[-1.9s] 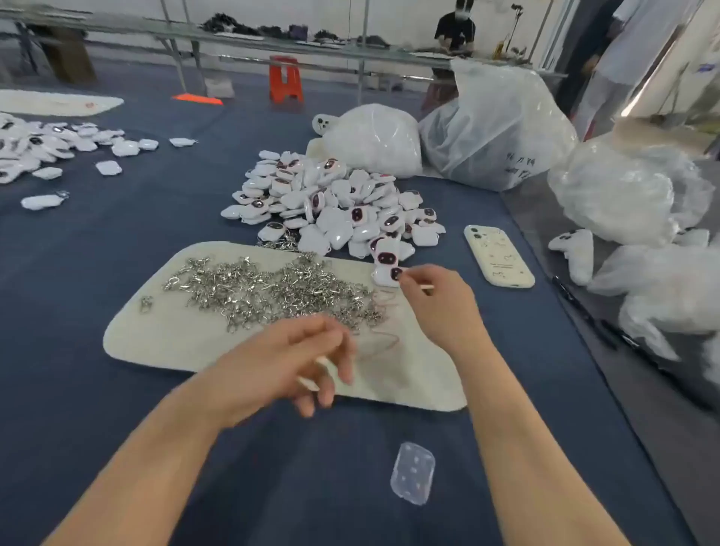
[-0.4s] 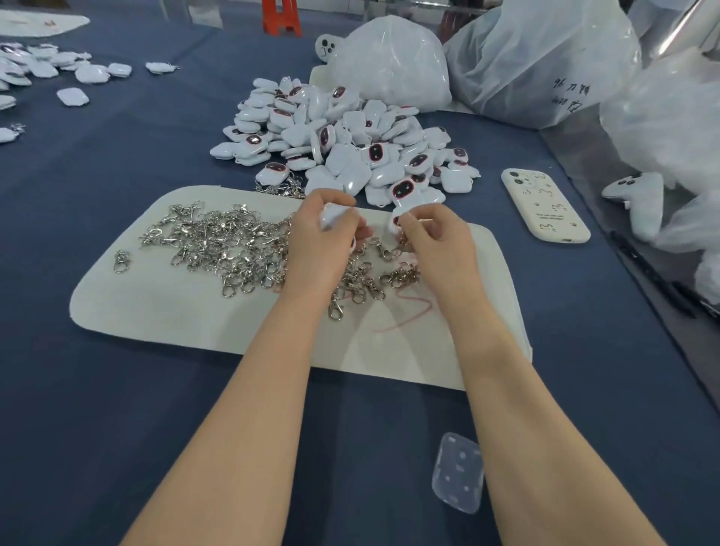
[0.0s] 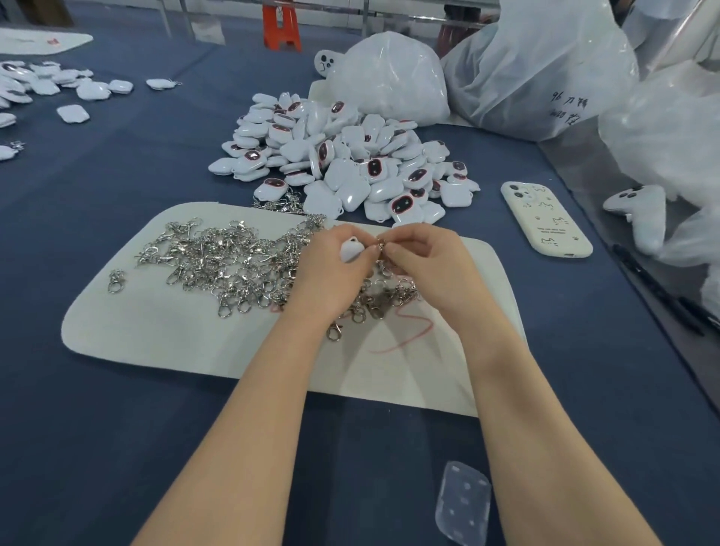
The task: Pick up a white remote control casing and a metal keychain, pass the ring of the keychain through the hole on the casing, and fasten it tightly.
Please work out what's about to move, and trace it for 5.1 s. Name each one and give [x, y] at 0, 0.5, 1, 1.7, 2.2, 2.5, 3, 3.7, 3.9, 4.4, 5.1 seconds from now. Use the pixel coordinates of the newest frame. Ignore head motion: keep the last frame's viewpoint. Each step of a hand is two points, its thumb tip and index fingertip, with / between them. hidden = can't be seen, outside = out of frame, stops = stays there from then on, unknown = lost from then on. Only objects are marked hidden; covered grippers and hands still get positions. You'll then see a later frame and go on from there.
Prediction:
metal keychain with clasp: [381, 257] [377, 252] [381, 251] [383, 242] [383, 248] [383, 247] [384, 248] [380, 252] [380, 255] [373, 252] [373, 251]
left hand: [378, 246]/[381, 247] [371, 243]/[377, 245] [376, 242]/[379, 241] [376, 232]/[376, 227] [381, 235]/[378, 231] [383, 237]/[382, 232] [380, 242]/[383, 236] [379, 232]/[370, 227] [377, 239]/[370, 231] stops
right hand: [387, 249]/[378, 242] [381, 239]/[375, 233] [393, 243]/[379, 233] [396, 235]/[380, 231] [387, 239]/[386, 242] [390, 242]/[388, 236] [384, 248]/[393, 241] [386, 246]/[378, 248] [387, 250]/[379, 255] [380, 245]/[375, 251] [380, 250]/[376, 256]

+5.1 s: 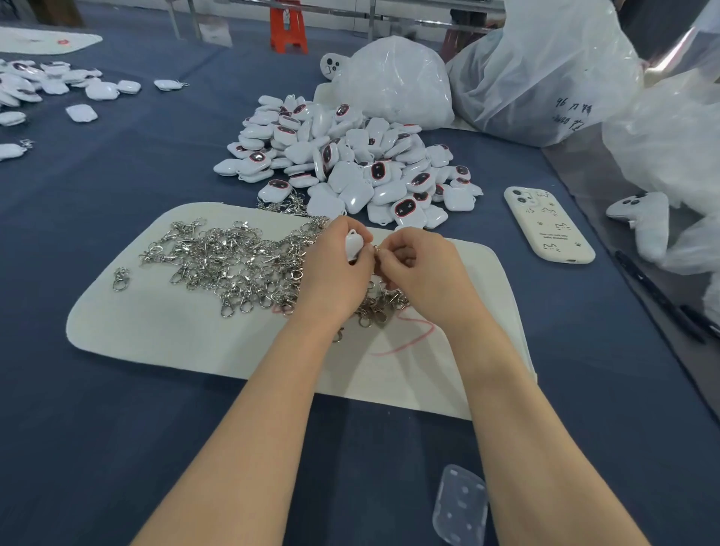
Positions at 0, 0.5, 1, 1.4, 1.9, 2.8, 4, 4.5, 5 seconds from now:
white remote control casing: [353, 245] [355, 246] [347, 246] [347, 247] [356, 247] [361, 249] [352, 250] [351, 251] [357, 269]
metal keychain with clasp: [376, 253] [380, 255] [392, 265] [390, 264] [385, 252] [381, 254] [380, 264] stops
left hand: [368, 241]/[369, 235] [379, 243]/[377, 239] [374, 250]/[372, 243] [371, 252]/[373, 245] [370, 243]/[368, 232] [377, 241]/[379, 233] [372, 250]/[376, 251] stops
right hand: [382, 253]/[378, 259] [380, 256]/[382, 264] [377, 259]/[377, 261] [381, 257]/[369, 248] [393, 245]/[387, 234] [385, 242]/[373, 230] [381, 246]/[373, 243] [382, 248]/[376, 243] [380, 242]/[364, 238]

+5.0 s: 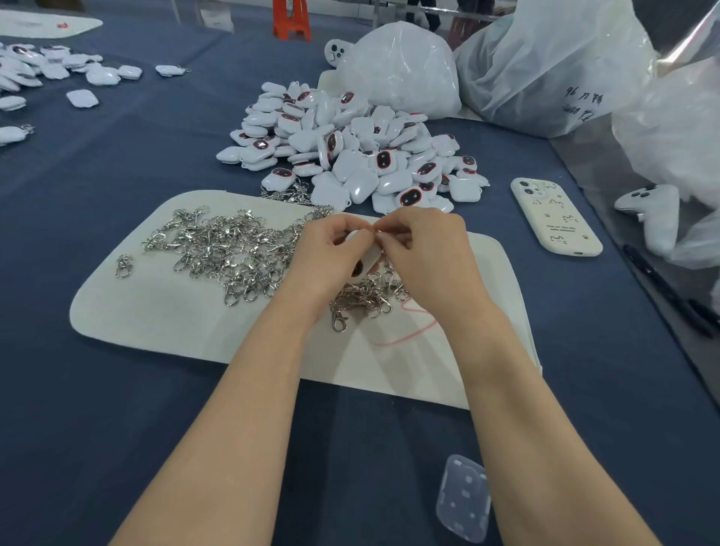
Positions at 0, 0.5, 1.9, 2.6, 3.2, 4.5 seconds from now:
white remote control casing: [362, 259] [358, 242] hidden [375, 251] [363, 243] hidden
metal keychain with clasp: [382, 257] [384, 256] hidden [398, 250] [390, 259] hidden
left hand: [368, 238]/[381, 239] [374, 243]/[385, 242] [389, 249]/[387, 249] [399, 244]/[395, 250] [383, 240]/[388, 241] [394, 248]/[390, 249]
right hand: [385, 231]/[370, 228] [393, 240]/[374, 237] [396, 256]/[386, 268] [401, 241]/[395, 244] [391, 243]/[373, 229] [401, 256]/[396, 267]

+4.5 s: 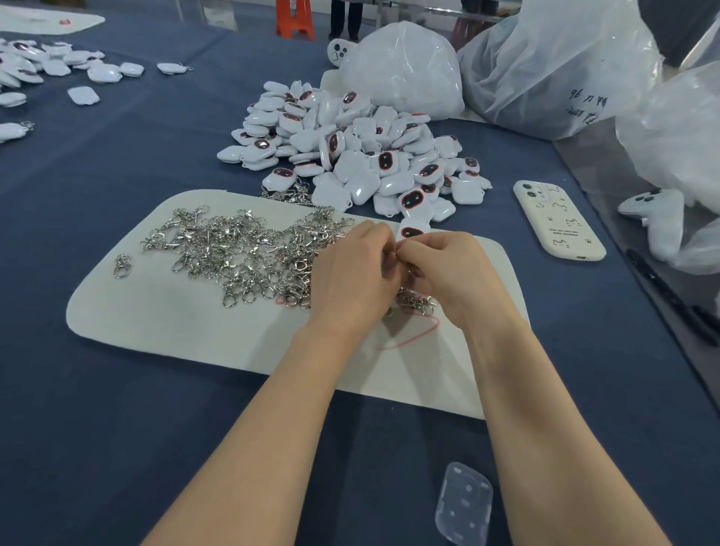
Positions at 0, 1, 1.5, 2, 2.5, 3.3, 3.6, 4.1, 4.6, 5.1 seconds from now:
white remote control casing: hidden [372, 262] [380, 279] [375, 254] [377, 249] [377, 251] [385, 253] [366, 247] stops
metal keychain with clasp: hidden [406, 275] [411, 273] [415, 271] [415, 267] [409, 269] [428, 256] [396, 259] [392, 255] [395, 249]
left hand: [395, 251]/[391, 252] [396, 257]/[393, 261] [397, 258]/[398, 261] [391, 261]/[390, 228] [394, 253]/[401, 237] [402, 254]/[400, 246] [421, 260]/[412, 249] [385, 243]/[400, 247] [390, 242]/[391, 243] [390, 242]/[391, 242]
right hand: [402, 259]/[397, 269] [398, 255]/[398, 257] [402, 253]/[400, 256] [407, 254]/[406, 258] [410, 249]/[409, 254] [404, 253]/[405, 255] [403, 257]/[406, 255] [402, 244]/[397, 241] [397, 246]/[393, 245] [399, 237]/[389, 235]

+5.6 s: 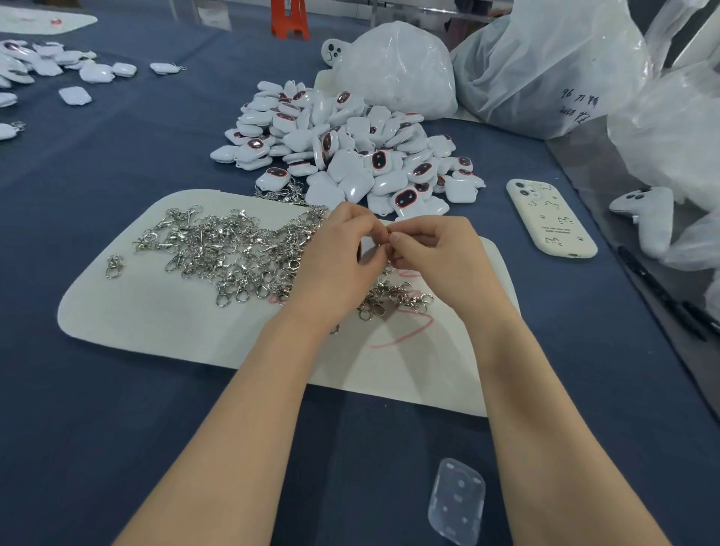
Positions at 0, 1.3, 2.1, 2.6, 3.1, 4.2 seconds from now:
left hand: [382, 247]/[386, 244] [394, 253]/[389, 254] [401, 262]/[392, 259] [396, 255]/[386, 254] [387, 244]/[379, 208] [391, 247]/[381, 224]
right hand: [398, 241]/[378, 238] [402, 258]/[394, 265] [401, 256]/[390, 262] [404, 254]/[391, 252] [414, 251]/[405, 246] [397, 246]/[391, 241]

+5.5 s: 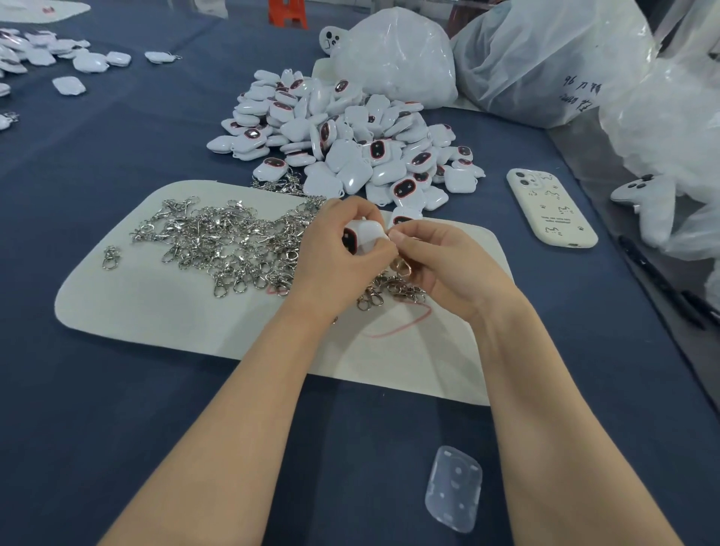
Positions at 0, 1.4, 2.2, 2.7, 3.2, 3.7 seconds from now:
white remote control casing: [362, 236] [362, 231] [354, 228] [358, 225] [358, 226] [352, 222]
metal keychain with clasp: [399, 263] [388, 244] [380, 246] [384, 242] [390, 241] [376, 241]
left hand: [390, 240]/[388, 225] [383, 232]/[390, 215] [379, 230]/[385, 213] [378, 230]/[384, 213] [380, 227]/[388, 210] [372, 219]/[375, 204]
right hand: [387, 238]/[384, 241] [399, 229]/[396, 243] [384, 233]/[382, 241] [387, 232]/[396, 235] [390, 226]/[391, 232] [390, 221]/[378, 230]

